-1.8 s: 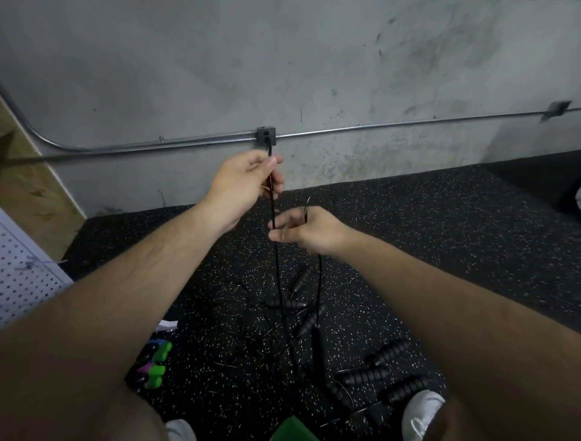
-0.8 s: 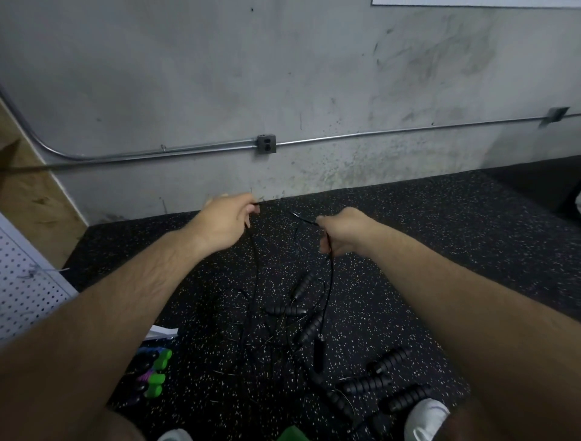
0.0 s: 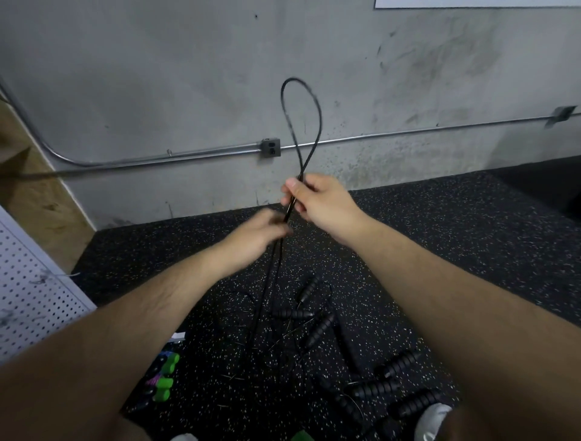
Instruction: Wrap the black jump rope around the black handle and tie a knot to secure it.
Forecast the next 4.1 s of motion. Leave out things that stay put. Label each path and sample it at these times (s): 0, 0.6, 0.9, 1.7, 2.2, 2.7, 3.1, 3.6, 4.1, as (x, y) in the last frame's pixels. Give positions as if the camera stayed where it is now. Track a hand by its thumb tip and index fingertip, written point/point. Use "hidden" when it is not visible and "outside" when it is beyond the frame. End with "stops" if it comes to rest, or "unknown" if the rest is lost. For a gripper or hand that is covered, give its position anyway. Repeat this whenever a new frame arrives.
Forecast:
black jump rope with foam handles: (276, 255) (277, 266) (283, 251) (293, 251) (291, 266) (296, 260) (294, 263) (280, 269) (289, 278)
left hand: (291, 234)/(291, 230) (277, 183)/(295, 199) (292, 228)/(304, 240) (299, 238)/(311, 242) (285, 173)/(305, 177) (291, 217)/(300, 220) (284, 185)/(294, 180) (277, 196)/(288, 197) (296, 243)/(298, 238)
right hand: (292, 180)/(284, 191) (275, 224)/(270, 231) (302, 180)/(295, 189) (297, 180)/(298, 196) (282, 235)/(285, 241) (299, 182)/(294, 186) (291, 219)/(293, 227) (277, 240)/(279, 228) (290, 193)/(293, 207)

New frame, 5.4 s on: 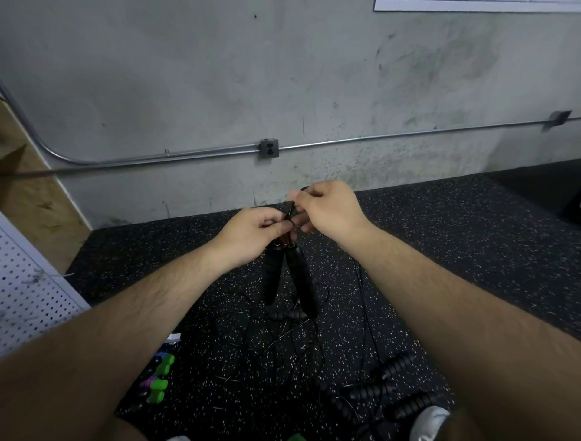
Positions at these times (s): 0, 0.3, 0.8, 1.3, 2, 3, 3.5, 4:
black jump rope with foam handles: (290, 264) (277, 248) (276, 243) (272, 234) (271, 229) (222, 201) (207, 209) (239, 226)
left hand: (290, 223)/(291, 231) (274, 194)/(280, 203) (251, 220)/(242, 228) (258, 250)/(254, 217) (273, 246)/(278, 212) (221, 211)/(225, 186) (204, 223)/(211, 196) (237, 244)/(248, 220)
right hand: (295, 188)/(296, 202) (270, 235)/(307, 208) (289, 266)/(292, 218) (291, 248)/(288, 211) (293, 239)/(285, 208) (167, 260)/(165, 265) (234, 239)/(239, 253) (265, 221)/(274, 226)

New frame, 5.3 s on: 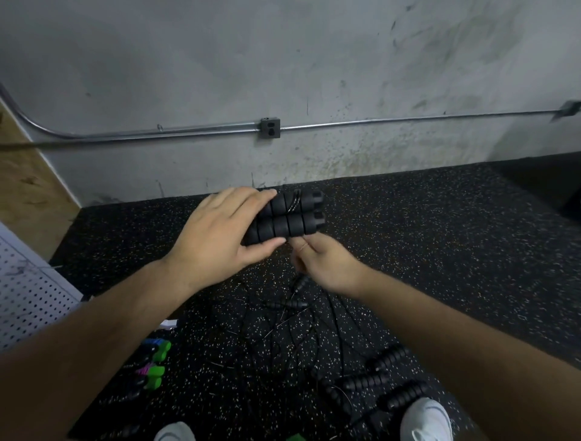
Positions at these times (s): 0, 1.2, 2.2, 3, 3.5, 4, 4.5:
black jump rope with foam handles: (281, 216) (306, 255) (275, 238) (313, 234) (269, 209) (282, 240) (316, 272)
left hand: (278, 239)/(267, 193) (300, 278)/(307, 228) (269, 259)/(272, 216) (303, 262)/(308, 206) (260, 233)/(263, 187) (273, 260)/(278, 220) (305, 294)/(319, 249)
right hand: (291, 241)/(290, 261) (320, 221)/(316, 222) (301, 224)/(304, 228) (312, 236)/(313, 251) (283, 258)/(293, 282) (316, 221)/(311, 224) (332, 224)/(329, 224)

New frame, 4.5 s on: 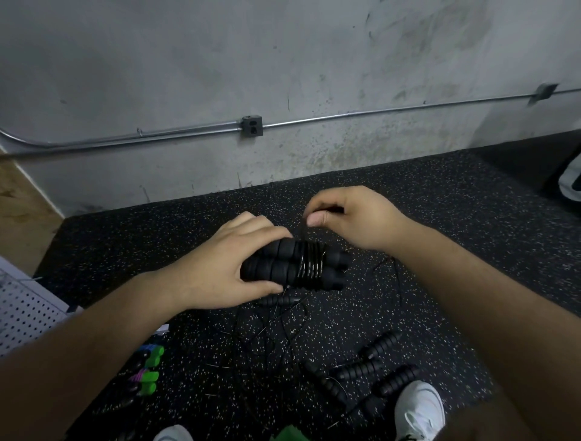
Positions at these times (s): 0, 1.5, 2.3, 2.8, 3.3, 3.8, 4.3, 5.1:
black jump rope with foam handles: (295, 264) (299, 268) (270, 213) (271, 241) (315, 259) (277, 228) (276, 235) (302, 196)
left hand: (285, 286)/(296, 241) (283, 285)/(295, 241) (258, 235)/(251, 189) (257, 259)/(266, 217) (282, 286)/(298, 236) (253, 246)/(256, 198) (248, 250)/(263, 210) (297, 239)/(275, 179)
right hand: (308, 216)/(306, 216) (307, 213)/(306, 217) (269, 256)/(268, 278) (292, 215)/(296, 221) (309, 218)/(313, 223) (254, 290)/(265, 304) (290, 269)/(290, 278) (303, 232)/(303, 246)

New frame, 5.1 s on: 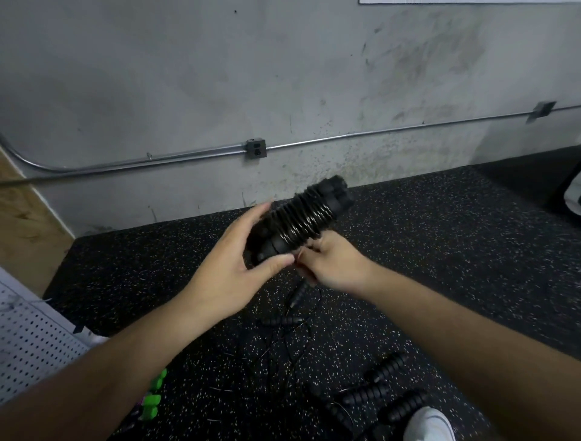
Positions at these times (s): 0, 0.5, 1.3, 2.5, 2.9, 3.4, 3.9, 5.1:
black jump rope with foam handles: (298, 220) (251, 205) (253, 205) (261, 203) (260, 204) (255, 204) (250, 198) (259, 209)
left hand: (292, 262)/(272, 205) (259, 243)/(235, 198) (260, 232)/(241, 188) (252, 218)/(249, 182) (254, 217)/(248, 186) (249, 216)/(246, 186) (243, 211)/(240, 181) (250, 215)/(249, 194)
right hand: (301, 254)/(299, 269) (270, 235)/(270, 224) (268, 222)/(263, 192) (297, 230)/(288, 231) (291, 238)/(279, 233) (281, 238)/(269, 227) (277, 240)/(268, 223) (266, 242)/(256, 221)

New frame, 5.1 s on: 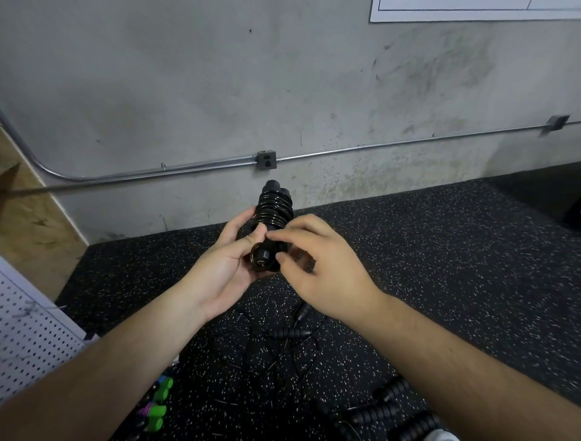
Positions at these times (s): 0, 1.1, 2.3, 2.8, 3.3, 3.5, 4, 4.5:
black jump rope with foam handles: (272, 223) (289, 247) (176, 279) (115, 392) (124, 410) (130, 409) (122, 403) (122, 403)
left hand: (264, 229)/(263, 208) (273, 243)/(280, 233) (162, 300)/(152, 264) (94, 413)/(85, 388) (106, 421)/(104, 401) (113, 420)/(115, 400) (208, 383)/(208, 360) (273, 404)/(274, 373)
right hand: (280, 257)/(270, 235) (279, 237)/(293, 236) (178, 300)/(178, 257) (129, 407)/(121, 365) (117, 425)/(120, 391) (124, 416)/(124, 390) (212, 383)/(211, 364) (286, 409)/(286, 390)

